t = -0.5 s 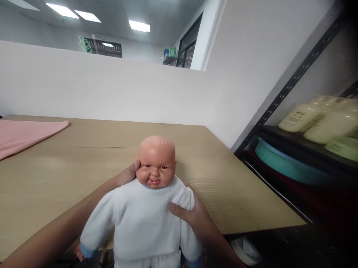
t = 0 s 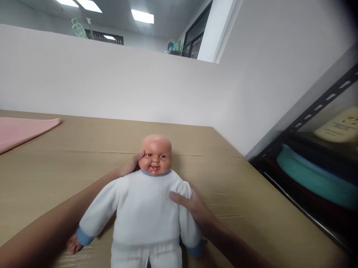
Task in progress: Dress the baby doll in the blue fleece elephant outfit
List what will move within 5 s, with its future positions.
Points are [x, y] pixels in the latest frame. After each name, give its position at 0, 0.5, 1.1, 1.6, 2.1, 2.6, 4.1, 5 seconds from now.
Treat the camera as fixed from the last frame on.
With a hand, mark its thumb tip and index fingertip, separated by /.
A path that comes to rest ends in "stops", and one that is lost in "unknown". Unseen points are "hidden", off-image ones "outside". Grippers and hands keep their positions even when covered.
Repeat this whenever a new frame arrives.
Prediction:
baby doll in white clothes: [147, 227] [146, 183] [150, 173] [150, 174] [150, 174] [151, 174] [150, 172] [148, 170]
left hand: [145, 150]/[157, 161] [145, 135]/[156, 141] [148, 135]/[157, 140] [149, 135]/[155, 135] [148, 135]/[153, 136] [148, 135]/[152, 137] [149, 134]/[156, 138] [146, 132]/[146, 134]

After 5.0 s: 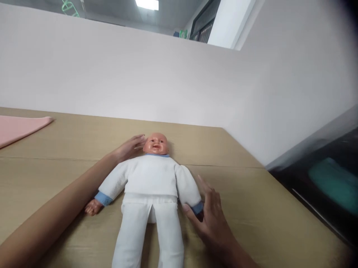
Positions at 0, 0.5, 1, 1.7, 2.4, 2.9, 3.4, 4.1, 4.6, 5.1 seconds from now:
left hand: [147, 136]/[147, 138] outside outside outside unknown
right hand: [187, 203]/[198, 178] outside outside outside unknown

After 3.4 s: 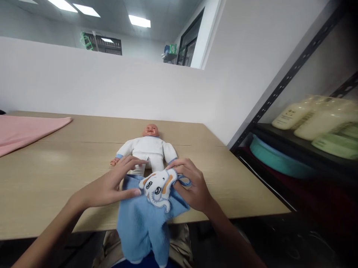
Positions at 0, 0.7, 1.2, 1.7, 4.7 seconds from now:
blue fleece elephant overalls: [147, 212] [161, 212] [159, 205] [155, 209] [148, 203]
left hand: [140, 188]/[147, 163] [165, 186]/[161, 182] [156, 194]/[151, 184] [138, 212]/[149, 191] [132, 199]/[131, 188]
right hand: [173, 178]/[169, 180] [184, 164]/[176, 164] [161, 183]/[158, 176] [151, 194]/[147, 185] [145, 199]/[139, 186]

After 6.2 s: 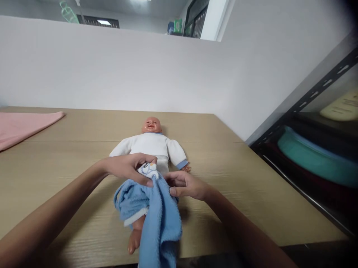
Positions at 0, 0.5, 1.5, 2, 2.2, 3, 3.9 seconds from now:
blue fleece elephant overalls: [154, 201] [155, 202] [157, 201] [154, 194] [154, 194] [165, 214] [167, 218]
left hand: [153, 191]/[147, 176] [146, 204]/[156, 186] [151, 200]/[156, 201] [140, 209]/[157, 200] [147, 195]/[157, 196] [159, 228]/[162, 217] [154, 220]/[167, 196]
right hand: [169, 195]/[157, 185] [176, 201]/[160, 184] [179, 223]/[159, 207] [180, 211]/[160, 203] [174, 219]/[163, 203] [166, 234]/[167, 232] [178, 222]/[177, 212]

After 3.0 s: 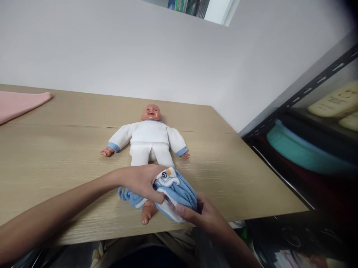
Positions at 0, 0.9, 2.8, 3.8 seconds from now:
blue fleece elephant overalls: [169, 194] [169, 198] [153, 174] [153, 152]
left hand: [164, 204]/[167, 196] [158, 199]/[169, 179] [140, 165]/[141, 161] [142, 135]/[140, 138]
right hand: [172, 209]/[170, 208] [178, 201]/[178, 192] [169, 158]/[170, 159] [164, 135]/[165, 137]

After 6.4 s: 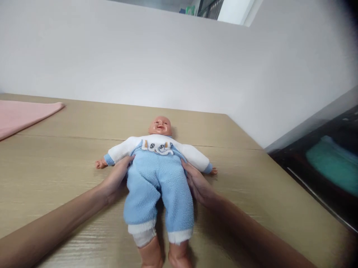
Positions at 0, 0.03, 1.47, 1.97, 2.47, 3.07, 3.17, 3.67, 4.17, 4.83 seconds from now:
baby doll in white clothes: [158, 156] [158, 156] [159, 155] [160, 156] [161, 160] [159, 158] [159, 158] [163, 166] [158, 158] [156, 157]
blue fleece elephant overalls: [159, 182] [159, 182] [160, 177] [161, 179] [161, 185] [161, 184] [160, 184] [158, 179] [157, 174] [157, 179]

